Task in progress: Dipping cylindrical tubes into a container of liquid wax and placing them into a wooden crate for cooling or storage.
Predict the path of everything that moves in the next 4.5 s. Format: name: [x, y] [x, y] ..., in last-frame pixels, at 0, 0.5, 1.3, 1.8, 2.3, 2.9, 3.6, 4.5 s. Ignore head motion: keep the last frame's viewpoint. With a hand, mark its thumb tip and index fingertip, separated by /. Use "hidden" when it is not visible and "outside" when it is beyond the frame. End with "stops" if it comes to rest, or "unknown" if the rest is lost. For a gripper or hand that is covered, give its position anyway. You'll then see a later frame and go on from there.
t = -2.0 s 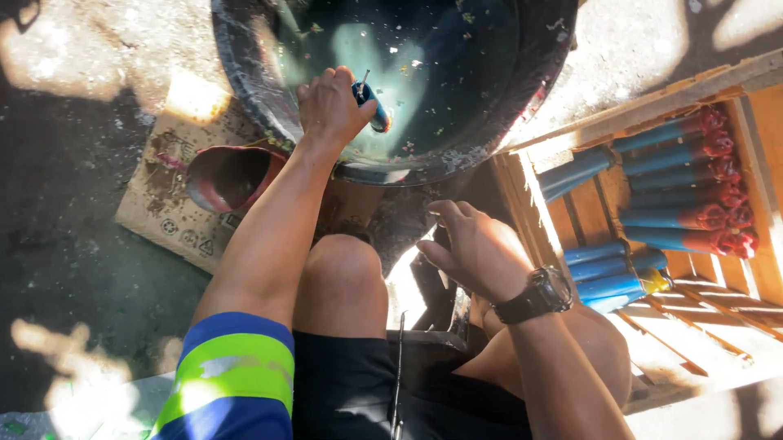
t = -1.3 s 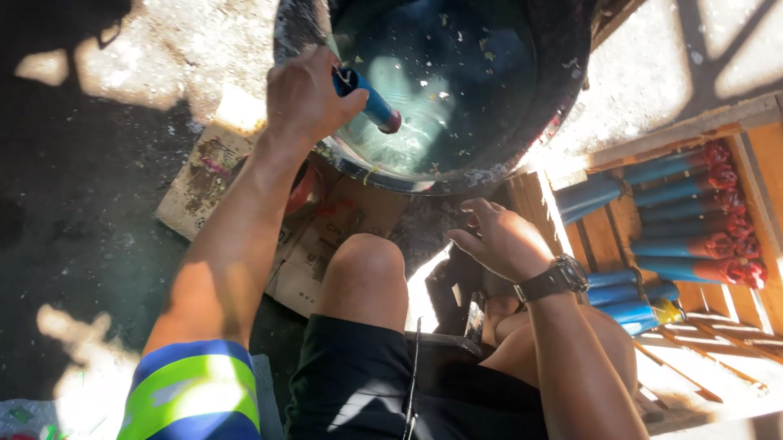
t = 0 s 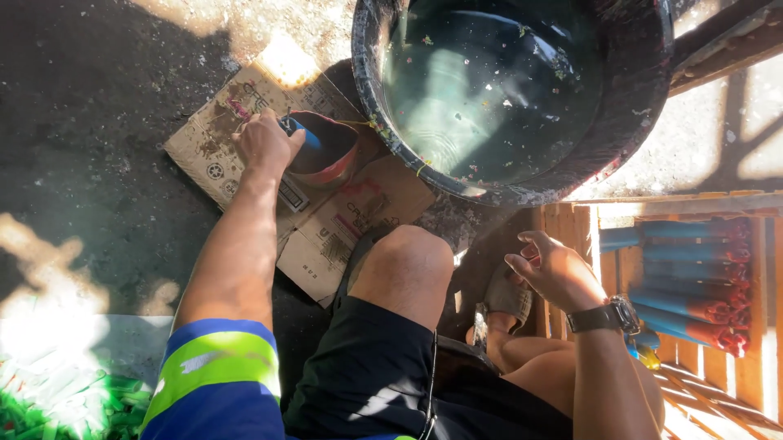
blue candle with red rose tip: [301, 134] [265, 115] [368, 89] [479, 125] [478, 114] [326, 98] [313, 136] [285, 123]
left hand: [300, 133]/[279, 124] [254, 105]/[223, 92] [373, 75]/[328, 49] [483, 124]/[468, 96] [479, 109]/[462, 87] [320, 88]/[285, 69] [319, 138]/[294, 127] [268, 113]/[240, 100]
right hand: [510, 258]/[523, 238] [513, 261]/[526, 239] [516, 258]/[529, 233] [526, 252]/[537, 227] [532, 252]/[543, 227] [527, 256]/[537, 232] [521, 257]/[533, 237] [529, 256]/[539, 234]

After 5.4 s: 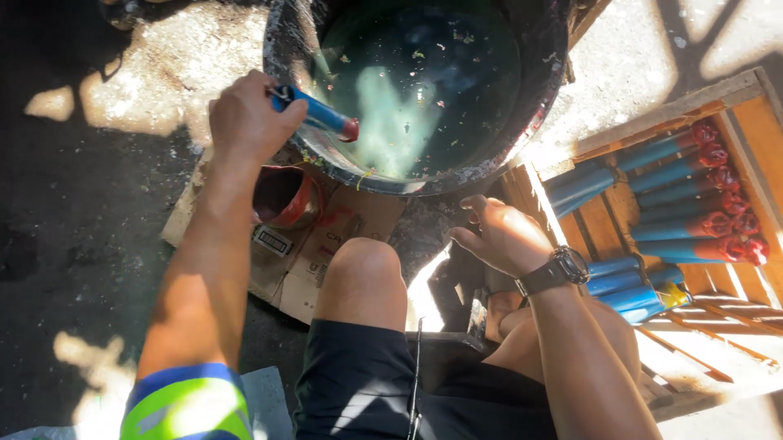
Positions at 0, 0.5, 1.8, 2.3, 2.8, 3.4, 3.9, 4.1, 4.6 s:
blue candle with red rose tip: [314, 112] [377, 107] [749, 186] [678, 203] [661, 197] [664, 202] stops
left hand: [303, 100]/[272, 89] [373, 104]/[352, 97] [548, 202]/[547, 156] [503, 179]/[498, 161] [493, 176]/[492, 161] [492, 188]/[497, 168] stops
right hand: [454, 233]/[467, 207] [442, 229]/[450, 196] [698, 190]/[706, 158] [654, 202]/[663, 214] [640, 195]/[653, 201] [644, 205]/[663, 208] [635, 211]/[641, 214] [600, 209]/[602, 215] [583, 174]/[597, 192]

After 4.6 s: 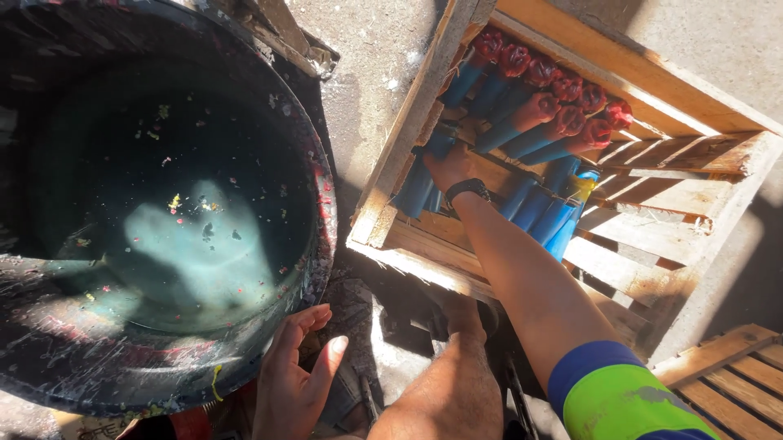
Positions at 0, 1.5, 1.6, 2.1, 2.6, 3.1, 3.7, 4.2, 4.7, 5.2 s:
blue cylindrical candle: [425, 175] outside outside outside outside outside outside outside outside [121, 379]
left hand: [337, 341]/[327, 308] outside outside outside outside outside outside outside outside [89, 409]/[49, 411]
right hand: [425, 153]/[452, 152] outside outside outside/[292, 432] outside/[318, 402] outside/[302, 430] outside/[305, 434] outside/[304, 434] outside/[302, 431] outside/[294, 431]

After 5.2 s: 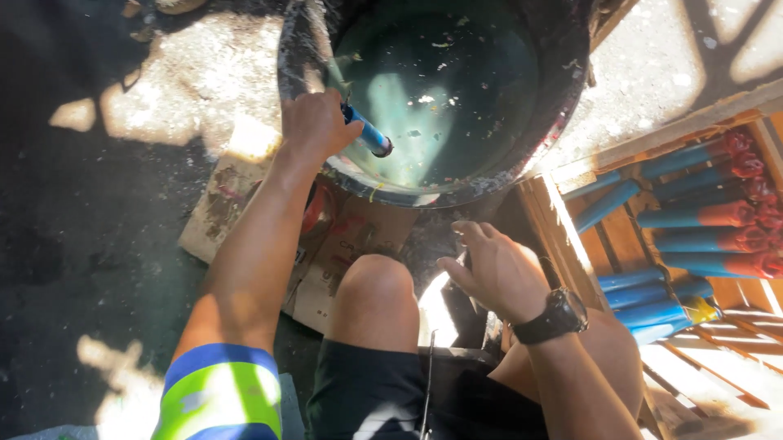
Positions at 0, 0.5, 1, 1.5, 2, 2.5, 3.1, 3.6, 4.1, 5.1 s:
blue cylindrical candle: [366, 131] [396, 138] [366, 120] [311, 120] [270, 93] [248, 86] [235, 202] [264, 201] [235, 207] [214, 206]
left hand: [358, 124]/[336, 110] [392, 138]/[375, 125] [360, 110]/[334, 93] [302, 108]/[272, 82] [254, 102]/[222, 86] [230, 103]/[187, 78] [221, 194]/[200, 185] [264, 201]/[244, 199] [222, 205]/[201, 198] [190, 198]/[171, 195]

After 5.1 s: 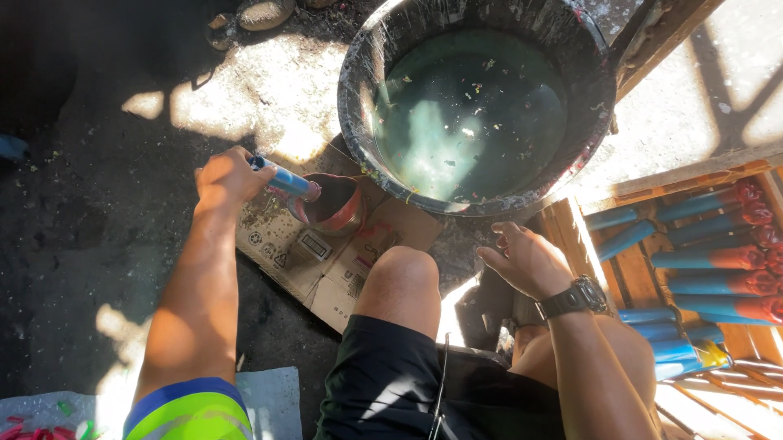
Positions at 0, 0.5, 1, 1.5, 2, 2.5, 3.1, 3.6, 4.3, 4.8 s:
blue cylindrical candle: [285, 180] [322, 137] [429, 126] [451, 147] [442, 131] [387, 122] [305, 183] [317, 193] [286, 182] [284, 182]
left hand: [269, 168]/[251, 165] [311, 129]/[289, 117] [424, 120]/[407, 103] [445, 144]/[433, 131] [440, 122]/[421, 105] [382, 111]/[359, 83] [296, 176]/[280, 167] [317, 190]/[298, 186] [273, 175]/[257, 168] [269, 173]/[252, 164]

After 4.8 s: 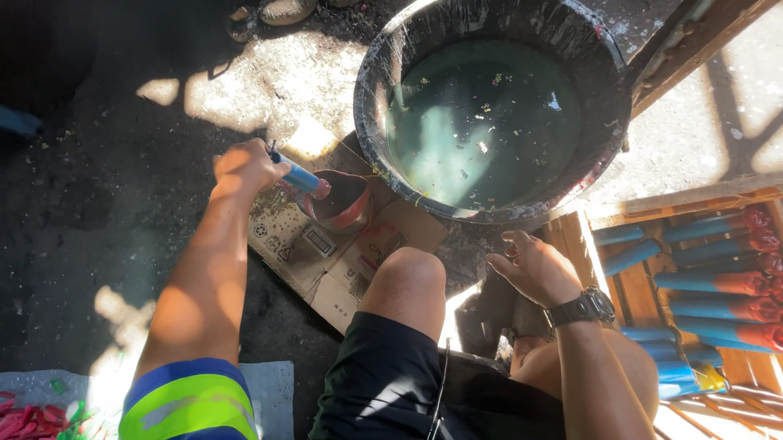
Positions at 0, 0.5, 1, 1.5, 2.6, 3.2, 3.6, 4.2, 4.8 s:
blue cylindrical candle: [300, 176] [303, 157] [434, 140] [467, 159] [326, 148] [322, 182] [325, 187] [297, 175] [293, 174]
left hand: [287, 166]/[269, 156] [293, 144]/[270, 132] [426, 136]/[409, 117] [464, 162]/[451, 146] [315, 138]/[295, 127] [317, 177]/[298, 170] [322, 186]/[302, 181] [283, 167]/[266, 159] [277, 165]/[260, 157]

